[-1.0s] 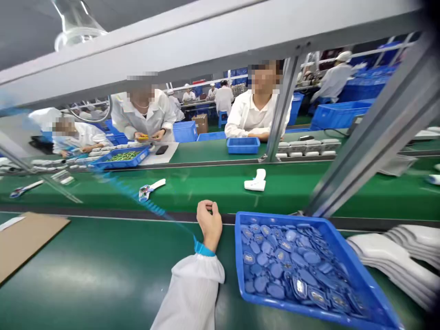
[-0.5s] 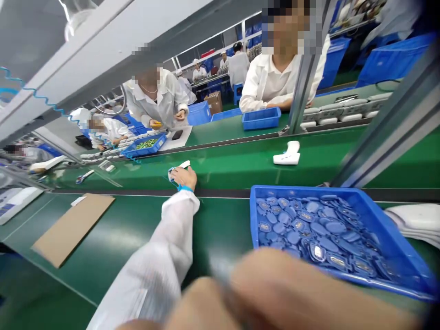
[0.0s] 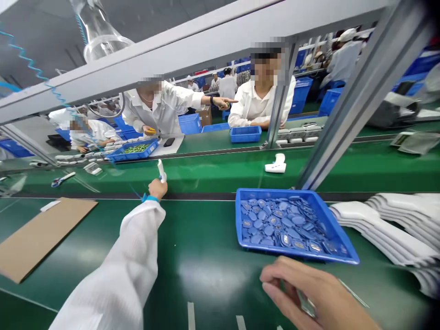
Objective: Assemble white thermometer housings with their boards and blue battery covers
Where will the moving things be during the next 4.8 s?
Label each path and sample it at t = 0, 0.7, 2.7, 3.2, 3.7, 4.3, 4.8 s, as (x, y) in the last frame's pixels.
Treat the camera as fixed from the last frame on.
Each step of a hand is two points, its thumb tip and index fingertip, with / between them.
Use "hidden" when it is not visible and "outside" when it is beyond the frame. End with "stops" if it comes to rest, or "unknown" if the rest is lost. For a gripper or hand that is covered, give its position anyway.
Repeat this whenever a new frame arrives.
white thermometer body with circuit board: (194, 205) outside (266, 327) outside outside outside (247, 320)
white housing half shell: hidden outside (340, 327) outside outside outside (248, 317)
right hand: (265, 287)/(264, 293) outside outside/(343, 327) outside/(276, 322) outside/(268, 313) (237, 275)/(251, 309) (244, 266)/(253, 300)

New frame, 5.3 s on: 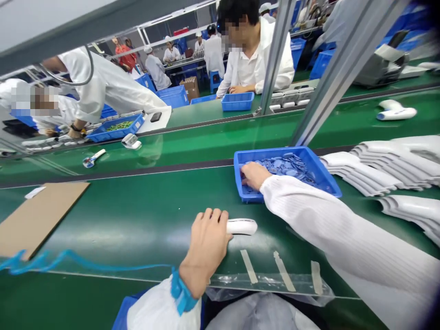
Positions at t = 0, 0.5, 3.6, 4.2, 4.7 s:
white thermometer body with circuit board: (234, 228) (236, 225) (215, 132) stops
white thermometer body with circuit board: (93, 159) (93, 159) (93, 159) (140, 144) (151, 157)
white housing half shell: (237, 228) (237, 224) (215, 131) stops
blue battery cover: hidden (244, 202) (205, 135) (205, 135) hidden
left hand: (227, 233)/(225, 218) (245, 223)/(236, 219) (200, 152)/(196, 154) (153, 155)/(145, 154) (148, 157)/(142, 161)
right hand: (240, 179)/(241, 177) (250, 205)/(241, 200) unknown

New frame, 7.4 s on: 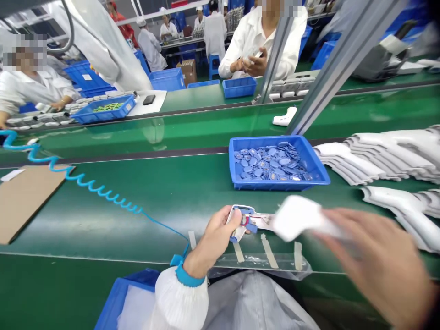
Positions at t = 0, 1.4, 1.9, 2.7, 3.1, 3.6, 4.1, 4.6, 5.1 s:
white thermometer body with circuit board: (247, 222) (242, 230) (242, 229) (243, 227) (241, 225) (198, 211) (249, 200) (239, 211) (246, 213)
white housing half shell: hidden (240, 233) (241, 230) (243, 227) (247, 221) (197, 212) (247, 202) (239, 213) (245, 215)
blue battery cover: hidden hidden hidden hidden hidden hidden (257, 193) (254, 208) (262, 212)
left hand: (244, 207)/(249, 218) (249, 240)/(251, 227) (249, 237)/(252, 230) (254, 236)/(242, 226) (230, 231)/(236, 219) (205, 202)/(198, 202) unknown

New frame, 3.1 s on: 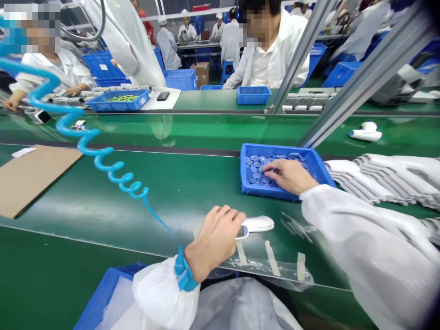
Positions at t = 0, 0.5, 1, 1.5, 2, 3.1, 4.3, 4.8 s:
white thermometer body with circuit board: (249, 227) (216, 208) (276, 201) (253, 213) (258, 216) (257, 240) (291, 252) (226, 133)
white housing half shell: (254, 225) (216, 208) (277, 203) (252, 215) (258, 217) (259, 241) (291, 252) (226, 133)
blue battery cover: hidden hidden (270, 198) (266, 212) (274, 216) (276, 262) (309, 255) hidden
bunch of clear film strips: (296, 227) (296, 227) (296, 227) (296, 227) (296, 227) (296, 227) (296, 227) (305, 227)
left hand: (236, 232)/(243, 222) (217, 201)/(207, 201) unknown
right hand: (267, 173)/(264, 170) (263, 171)/(254, 168) (279, 199)/(260, 194) (260, 214)/(251, 201) (267, 218)/(257, 206) (254, 239)/(252, 246) (280, 256)/(262, 253) (330, 244)/(330, 237)

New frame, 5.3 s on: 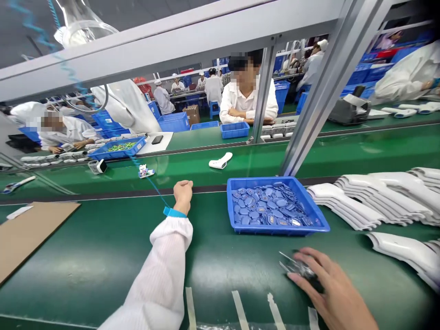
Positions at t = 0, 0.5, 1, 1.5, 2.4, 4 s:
white thermometer body with circuit board: (145, 171) (145, 171) (145, 171) (184, 162) (249, 293) (240, 280)
white housing half shell: (407, 252) (407, 252) (407, 252) (407, 252) (407, 252) (297, 281)
bunch of clear film strips: (294, 266) (279, 248) (281, 246) (284, 243) (282, 254) (282, 254)
left hand: (188, 177)/(187, 179) (192, 195)/(190, 193) (158, 174)/(152, 175) (172, 159)/(170, 160) (253, 285)/(266, 289) (229, 249)/(249, 261)
right hand: (298, 273)/(296, 259) (293, 260)/(284, 245) unknown

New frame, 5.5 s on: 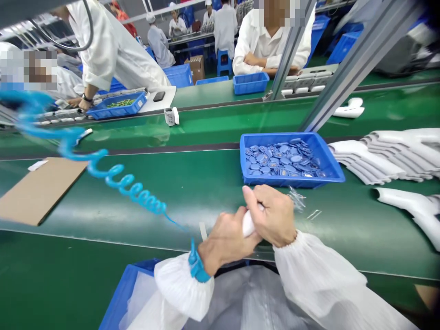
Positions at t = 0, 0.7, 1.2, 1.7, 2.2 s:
white thermometer body with circuit board: (252, 222) (243, 210) (256, 195) (262, 197) (247, 215)
white housing half shell: (250, 224) (247, 209) (248, 200) (254, 201) (248, 220)
left hand: (261, 230)/(251, 219) (236, 215)/(240, 202) (263, 202)/(258, 198) (265, 201)/(264, 195) (240, 189)/(235, 209)
right hand: (248, 188)/(255, 213) (263, 156)/(259, 155) (280, 193)/(268, 186) (270, 194)/(257, 186) (250, 219)/(247, 219)

